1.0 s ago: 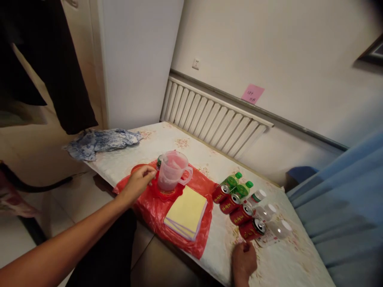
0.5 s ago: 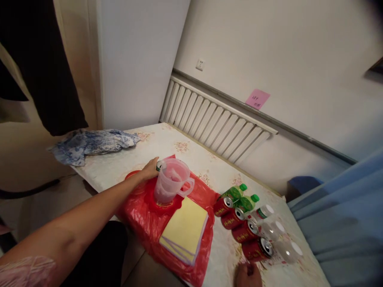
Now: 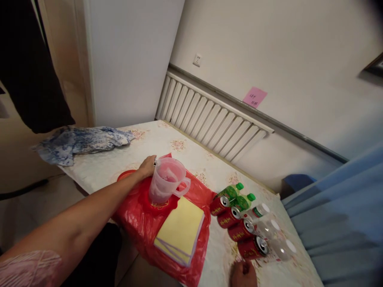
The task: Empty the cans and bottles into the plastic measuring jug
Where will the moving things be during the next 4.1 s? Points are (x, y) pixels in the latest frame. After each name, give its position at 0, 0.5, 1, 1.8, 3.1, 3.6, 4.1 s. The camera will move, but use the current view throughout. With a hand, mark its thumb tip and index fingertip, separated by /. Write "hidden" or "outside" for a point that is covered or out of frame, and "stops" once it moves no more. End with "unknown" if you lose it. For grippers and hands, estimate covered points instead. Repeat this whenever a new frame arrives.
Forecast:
green drink can: (155, 163) (128, 183) (171, 254) (171, 258) (166, 221) (169, 197) (163, 187)
translucent plastic measuring jug: (166, 182) (166, 182) (166, 182) (166, 182) (170, 171) (195, 171) (189, 183)
left hand: (161, 166)/(158, 159) (135, 184)/(124, 162) (168, 271)/(172, 223) (165, 284)/(178, 242) (160, 237)/(176, 217) (166, 208)/(175, 190) (162, 196)/(169, 180)
right hand: (240, 261)/(241, 262) (245, 265)/(247, 261) (168, 280)/(182, 237) (165, 279)/(176, 237) (191, 165)/(194, 176) (217, 159)/(223, 172) (203, 166)/(211, 176)

